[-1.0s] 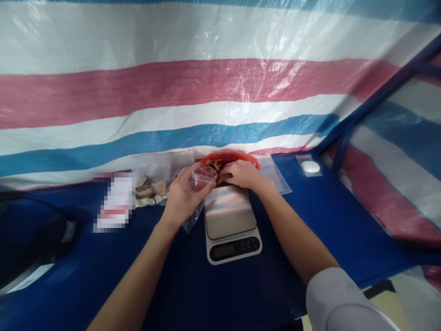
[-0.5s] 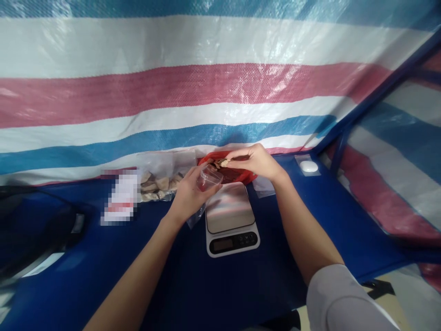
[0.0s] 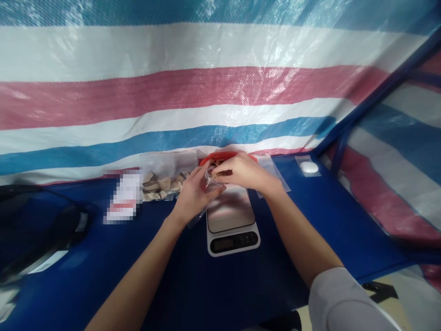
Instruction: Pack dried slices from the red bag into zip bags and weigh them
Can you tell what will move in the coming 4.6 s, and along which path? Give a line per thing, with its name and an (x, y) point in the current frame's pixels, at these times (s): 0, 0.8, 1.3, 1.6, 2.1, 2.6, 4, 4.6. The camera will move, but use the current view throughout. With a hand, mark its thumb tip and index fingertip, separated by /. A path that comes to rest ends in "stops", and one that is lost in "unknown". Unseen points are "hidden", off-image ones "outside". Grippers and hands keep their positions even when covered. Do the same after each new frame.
clear zip bag: (208, 188) (191, 186) (190, 186) (193, 186) (205, 186) (205, 190) (193, 182) (195, 182)
tan dried slice: hidden hidden hidden hidden (213, 166) (207, 176) hidden hidden
left hand: (225, 187)/(215, 160) (205, 173)/(196, 164) (204, 175)/(195, 160) (208, 177)/(199, 160) (220, 185)/(212, 161) (222, 186)/(213, 160) (207, 174)/(197, 160) (209, 174)/(201, 161)

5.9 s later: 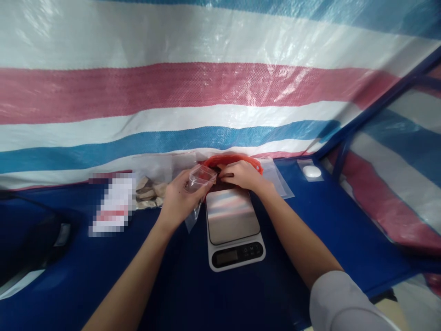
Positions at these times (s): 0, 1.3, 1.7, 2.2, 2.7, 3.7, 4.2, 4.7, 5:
clear zip bag: (197, 190) (201, 194) (198, 189) (196, 188) (197, 188) (198, 191) (199, 191) (207, 191) (208, 195)
tan dried slice: (220, 177) (205, 180) hidden hidden hidden hidden hidden hidden hidden
left hand: (213, 182)/(206, 166) (219, 189)/(210, 166) (213, 181)/(202, 165) (212, 182)/(201, 165) (214, 182)/(204, 166) (213, 182)/(205, 167) (214, 183)/(206, 167) (220, 191)/(215, 171) (224, 194)/(221, 181)
right hand: (222, 178)/(218, 179) (211, 185)/(205, 183) (226, 172)/(221, 169) (225, 174)/(217, 170) (227, 174)/(223, 176) (232, 180)/(225, 179) (231, 178)/(226, 181) (223, 176)/(221, 177) (211, 185)/(210, 190)

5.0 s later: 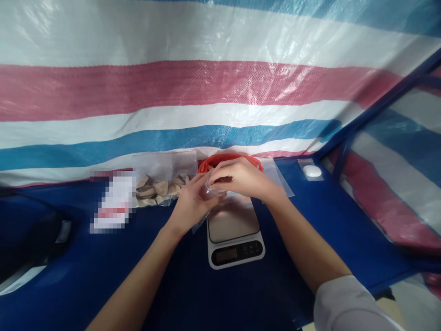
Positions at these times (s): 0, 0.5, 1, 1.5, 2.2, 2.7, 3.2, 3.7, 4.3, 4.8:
clear zip bag: (208, 194) (206, 194) (211, 191) (230, 201) (230, 203) (230, 203) (230, 203) (230, 203) (230, 203) (233, 204)
left hand: (224, 193)/(222, 179) (224, 192)/(219, 177) (229, 195)/(224, 174) (229, 214)/(225, 189) (208, 218)/(206, 199) (198, 224)/(197, 204) (199, 224)/(197, 204) (198, 224)/(197, 204) (206, 217)/(206, 201) (224, 216)/(225, 201)
right hand: (211, 184)/(210, 189) (211, 185)/(207, 188) (217, 194)/(214, 196) (251, 198)/(248, 195) (273, 203)/(266, 197) (266, 209)/(261, 194) (266, 209)/(261, 194) (266, 209)/(261, 194) (267, 201)/(261, 189) (258, 209)/(255, 197)

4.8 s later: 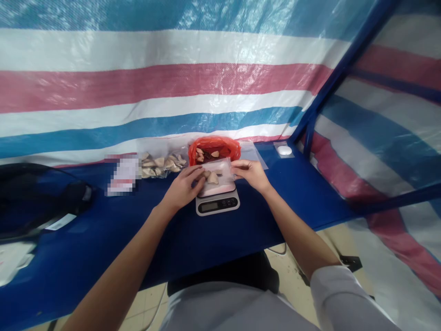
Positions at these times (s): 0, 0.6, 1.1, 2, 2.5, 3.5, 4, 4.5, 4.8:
left hand: (205, 179)/(207, 170) (213, 159)/(214, 152) (212, 153)/(211, 155) (209, 152)/(210, 156) (204, 158)/(202, 160) (203, 161)/(202, 163) stops
right hand: (230, 171)/(230, 166) (222, 163)/(219, 160) (226, 153)/(223, 148) (223, 152)/(223, 157) (225, 152)/(224, 157) (225, 154)/(226, 158) (223, 156)/(223, 161) (222, 156)/(222, 161) (220, 158)/(221, 163)

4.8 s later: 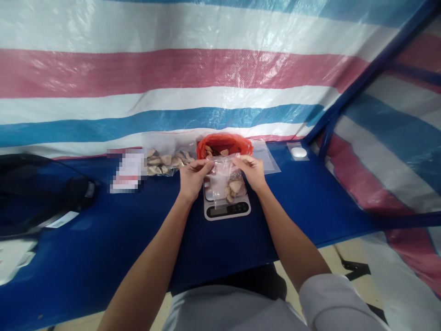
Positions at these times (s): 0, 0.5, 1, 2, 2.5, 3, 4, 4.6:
left hand: (215, 162)/(212, 164) (216, 164)/(213, 165) (218, 165)/(213, 167) (219, 162)/(217, 165) (220, 162)/(218, 165) (220, 164)/(219, 165) (224, 165)/(223, 166) (224, 164)/(223, 165)

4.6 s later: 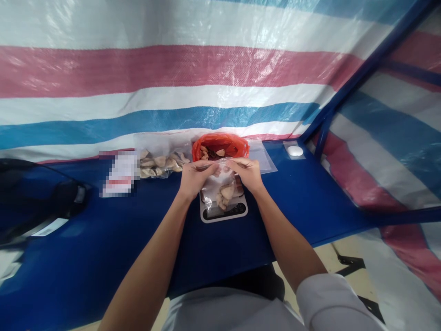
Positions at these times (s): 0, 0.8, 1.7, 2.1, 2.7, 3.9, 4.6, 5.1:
left hand: (220, 166)/(219, 166) (217, 165)/(216, 166) (215, 164)/(214, 166) (215, 164)/(213, 167) (214, 163)/(210, 166) (216, 166)/(216, 169) (216, 166)/(214, 164) (210, 161)/(212, 166)

